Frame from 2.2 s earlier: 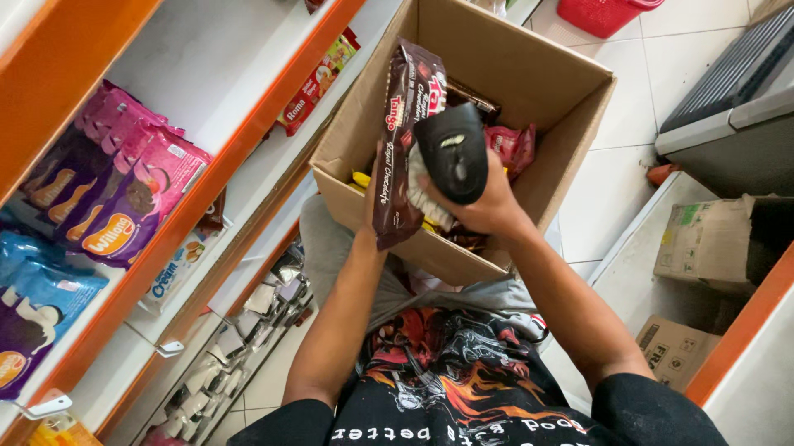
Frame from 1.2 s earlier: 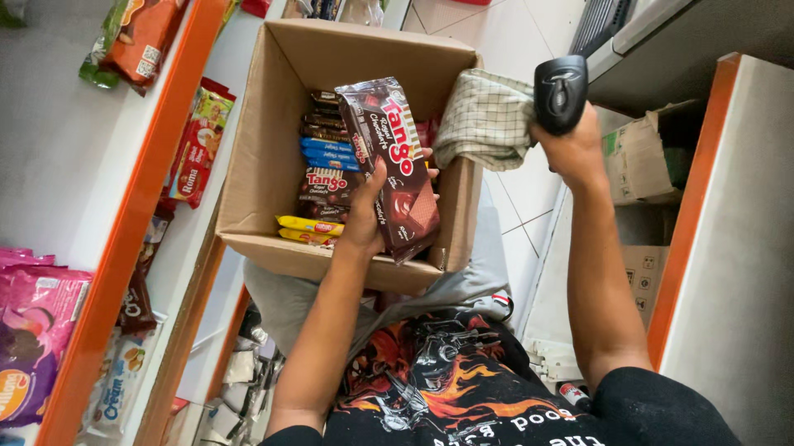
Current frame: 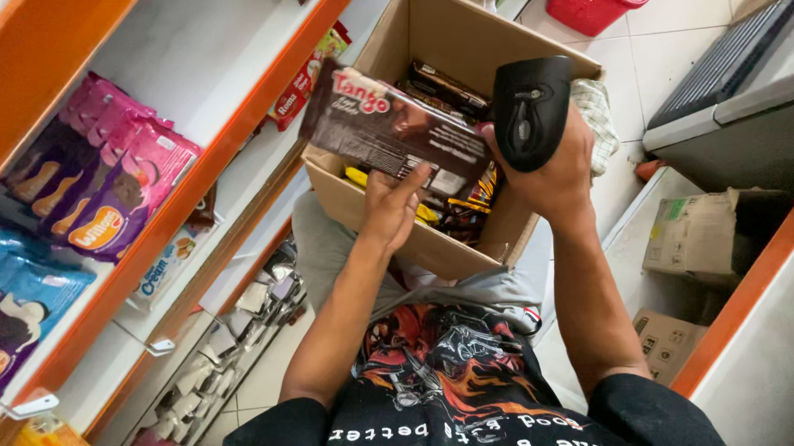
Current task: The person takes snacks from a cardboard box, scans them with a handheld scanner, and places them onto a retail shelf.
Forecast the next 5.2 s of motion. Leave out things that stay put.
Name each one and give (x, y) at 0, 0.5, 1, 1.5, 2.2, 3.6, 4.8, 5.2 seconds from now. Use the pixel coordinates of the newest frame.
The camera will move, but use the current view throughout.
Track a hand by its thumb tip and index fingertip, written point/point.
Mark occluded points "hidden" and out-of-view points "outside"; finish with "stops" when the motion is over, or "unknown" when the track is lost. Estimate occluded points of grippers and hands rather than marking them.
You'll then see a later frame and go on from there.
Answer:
black handheld barcode scanner: (530, 111) (442, 193) (448, 192) (501, 116) outside outside (421, 165) (435, 136)
brown Tango wafer pack: (395, 130) (343, 134) (343, 138) (394, 153) (281, 41) outside stops
brown Tango wafer pack: (411, 171) (411, 171) (411, 171) (411, 171) (411, 171) (411, 171) (411, 171) (429, 180)
left hand: (428, 171)/(424, 154) (379, 151)/(379, 133) (382, 153)/(380, 135) (407, 152)/(397, 115) (315, 124)/(311, 103) (303, 27)/outside (409, 183)/(397, 159) (411, 170)/(394, 124)
right hand: (485, 129)/(516, 105) (412, 223)/(429, 207) (416, 222)/(428, 203) (453, 174)/(456, 109) (446, 17)/outside outside (420, 200)/(437, 158) (441, 178)/(469, 160)

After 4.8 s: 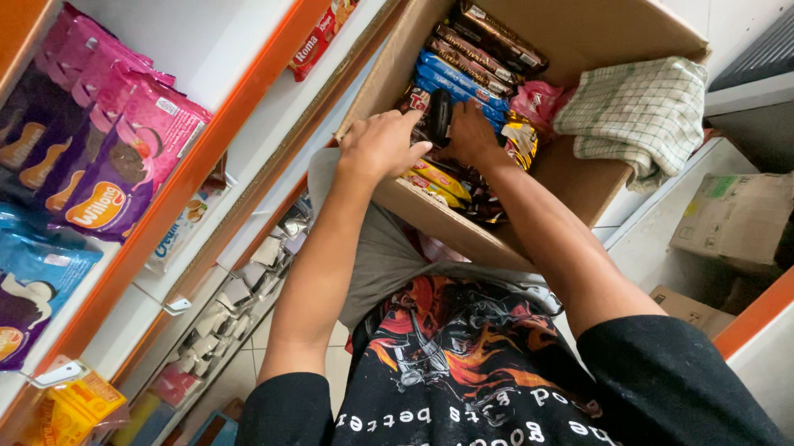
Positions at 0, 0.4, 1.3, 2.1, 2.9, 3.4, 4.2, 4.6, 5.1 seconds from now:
black handheld barcode scanner: (439, 118) (460, 87) outside (384, 139) (394, 122) (449, 46) outside outside outside
brown Tango wafer pack: (419, 109) (452, 143) (383, 43) (247, 132) (247, 144) (375, 142) outside hidden hidden
left hand: (427, 145)/(415, 114) (432, 132)/(415, 74) (340, 109)/(332, 80) (301, 136)/(271, 108) (302, 141)/(268, 117) (362, 164)/(334, 137) (343, 164)/outside unknown
right hand: (436, 158)/(458, 110) (463, 139)/(496, 117) (493, 27)/outside (376, 197)/(378, 162) (372, 179)/(371, 146) (410, 104)/(409, 54) (464, 81)/outside outside outside

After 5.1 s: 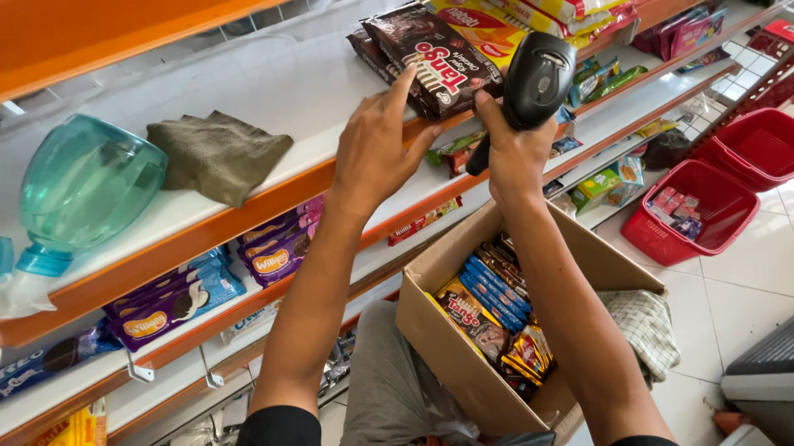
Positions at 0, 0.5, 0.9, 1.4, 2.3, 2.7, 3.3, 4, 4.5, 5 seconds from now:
black handheld barcode scanner: (537, 81) (524, 81) (537, 161) (481, 249) (469, 292) (471, 270) (528, 240) (547, 260) (554, 254) (588, 254)
brown Tango wafer pack: (432, 59) (416, 65) (422, 81) stops
brown Tango wafer pack: (473, 320) (473, 320) (473, 320) (473, 320) (473, 320) (485, 291) (511, 234) (531, 243) (519, 235) (498, 211)
left hand: (441, 132)/(409, 60) (438, 128)/(431, 84) (452, 202)/(453, 193) (465, 283)/(459, 270) (461, 289)/(454, 275) (467, 279)/(459, 269) (496, 259)/(498, 248) (480, 252)/(503, 259) (491, 259)/(495, 253) (467, 248)/(455, 232)
right hand: (480, 101)/(503, 76) (471, 93)/(489, 86) (494, 161)/(506, 152) (471, 270)/(484, 258) (472, 317)/(477, 307) (471, 297)/(476, 278) (502, 262)/(507, 252) (515, 272)/(526, 262) (525, 263)/(532, 255) (548, 254)/(554, 257)

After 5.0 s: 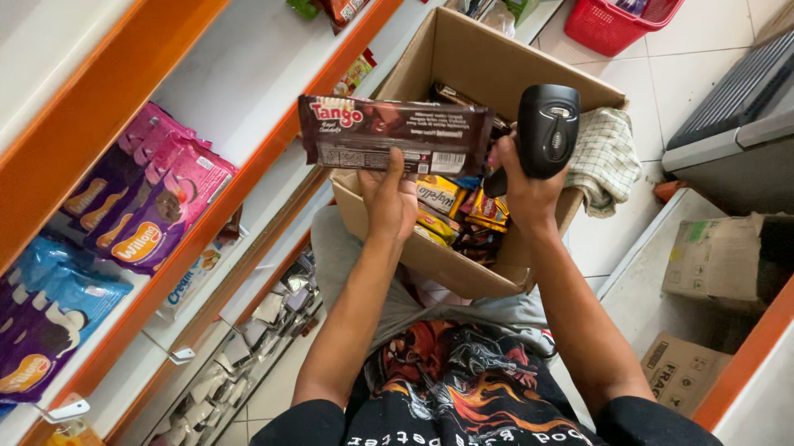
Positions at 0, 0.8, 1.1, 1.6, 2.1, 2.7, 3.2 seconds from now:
black handheld barcode scanner: (547, 130) (464, 180) (516, 136) outside outside outside (439, 72)
brown Tango wafer pack: (395, 135) (358, 133) (431, 187) (335, 38) outside outside hidden
left hand: (395, 155)/(378, 135) (380, 152)/(365, 124) (436, 206)/(423, 166) (364, 178)/(393, 178) outside outside (392, 168)/(389, 158)
right hand: (497, 141)/(505, 143) (429, 218)/(440, 202) (478, 169)/(482, 126) outside outside outside (404, 89)/(411, 87)

